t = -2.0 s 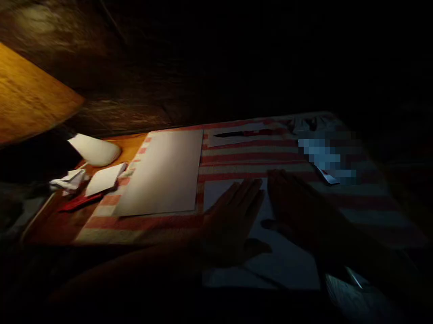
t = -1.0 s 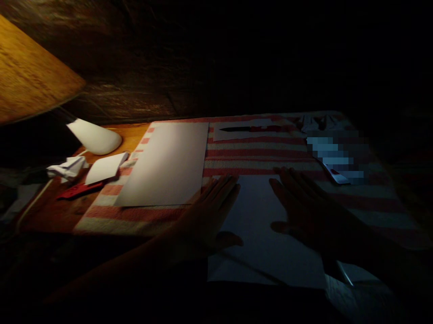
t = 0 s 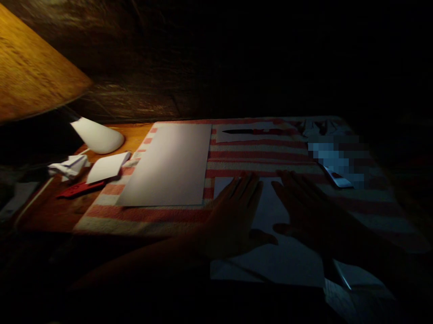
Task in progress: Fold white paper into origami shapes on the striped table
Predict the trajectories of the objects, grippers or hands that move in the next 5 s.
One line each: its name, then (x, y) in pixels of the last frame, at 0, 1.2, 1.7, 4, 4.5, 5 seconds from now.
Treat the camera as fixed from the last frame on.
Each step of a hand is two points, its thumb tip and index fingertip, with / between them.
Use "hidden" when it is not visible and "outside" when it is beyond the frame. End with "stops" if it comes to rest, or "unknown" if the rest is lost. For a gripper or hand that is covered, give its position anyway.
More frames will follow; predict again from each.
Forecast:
white paper sheet: (265, 229) (266, 226) (260, 222) (260, 198) (268, 199) (291, 230)
left hand: (280, 248)/(265, 185) (258, 231)/(257, 183) (260, 230)/(258, 184) (194, 201)/(188, 199) (208, 228)/(217, 218) (211, 150)/(215, 133)
right hand: (278, 230)/(275, 189) (288, 236)/(289, 178) (257, 241)/(256, 184) (328, 220)/(356, 189) (346, 222)/(337, 203) (425, 144)/(418, 159)

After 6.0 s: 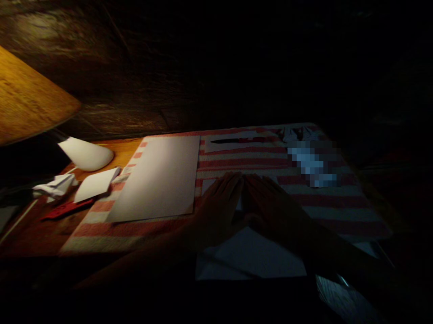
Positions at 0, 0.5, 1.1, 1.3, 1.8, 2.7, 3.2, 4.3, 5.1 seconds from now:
left hand: (255, 218)/(248, 179) (253, 227)/(248, 184) (251, 228)/(249, 190) (252, 230)/(250, 188) (242, 223)/(235, 184) (248, 219)/(244, 179) (242, 218)/(248, 184) (243, 218)/(249, 185) (240, 221)/(247, 186)
right hand: (243, 219)/(243, 183) (243, 229)/(244, 188) (242, 229)/(243, 189) (244, 229)/(248, 188) (253, 220)/(259, 185) (237, 221)/(241, 180) (239, 228)/(238, 184) (246, 229)/(245, 186) (245, 228)/(244, 187)

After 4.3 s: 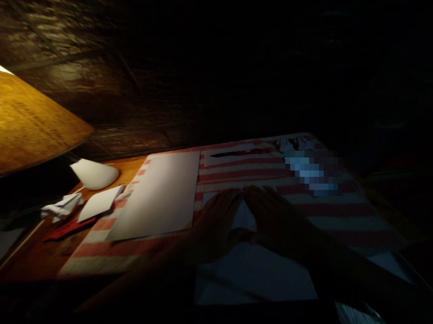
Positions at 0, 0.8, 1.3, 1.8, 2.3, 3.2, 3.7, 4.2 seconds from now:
left hand: (244, 233)/(248, 197) (242, 235)/(246, 198) (244, 235)/(246, 198) (246, 236)/(246, 199) (238, 237)/(236, 197) (262, 261)/(258, 203) (257, 244)/(255, 204) (251, 244)/(248, 196)
right hand: (247, 244)/(245, 198) (247, 243)/(244, 199) (245, 243)/(243, 199) (257, 236)/(254, 197) (263, 237)/(259, 196) (272, 242)/(261, 201) (254, 245)/(248, 193) (252, 249)/(248, 197)

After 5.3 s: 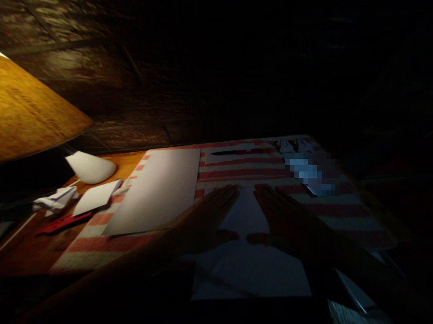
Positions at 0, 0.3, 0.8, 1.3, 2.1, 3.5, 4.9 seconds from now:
left hand: (240, 240)/(242, 195) (237, 239)/(241, 194) (236, 238)/(240, 195) (237, 239)/(240, 194) (237, 239)/(242, 195) (218, 234)/(223, 192) (252, 235)/(249, 194)
right hand: (253, 242)/(255, 195) (254, 243)/(255, 197) (260, 241)/(259, 197) (259, 241)/(260, 196) (258, 239)/(258, 196) (267, 237)/(268, 195) (241, 234)/(243, 188)

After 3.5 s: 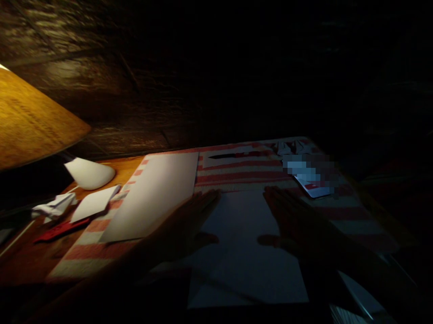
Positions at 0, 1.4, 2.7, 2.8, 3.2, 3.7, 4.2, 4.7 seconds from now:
left hand: (215, 239)/(220, 197) (249, 240)/(246, 197) (254, 244)/(247, 197) (252, 247)/(246, 197) (252, 247)/(247, 196) (239, 241)/(239, 196) (218, 224)/(223, 197) (210, 198)/(208, 194)
right hand: (265, 242)/(266, 199) (238, 239)/(241, 192) (243, 259)/(239, 201) (244, 259)/(241, 200) (244, 259)/(241, 200) (254, 250)/(255, 200) (274, 241)/(269, 199) (269, 194)/(260, 190)

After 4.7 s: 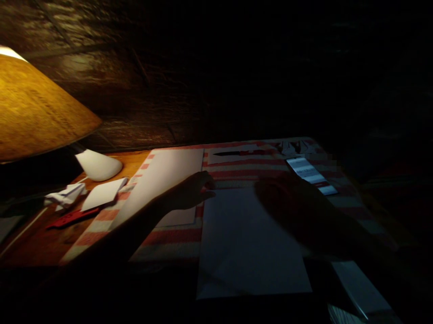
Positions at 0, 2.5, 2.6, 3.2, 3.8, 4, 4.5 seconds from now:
white paper sheet: (249, 238) (241, 242) (241, 242) (242, 243) (241, 236) (241, 230) (244, 226)
left hand: (215, 193)/(213, 190) (208, 191)/(204, 197) (208, 191)/(202, 198) (209, 190)/(209, 193) (216, 199)/(219, 192) (214, 194)/(216, 190) (218, 202)/(220, 191)
right hand: (273, 191)/(264, 187) (277, 197)/(280, 200) (276, 197)/(282, 202) (279, 199)/(287, 203) (280, 194)/(280, 190) (272, 203)/(270, 199) (271, 204)/(271, 196)

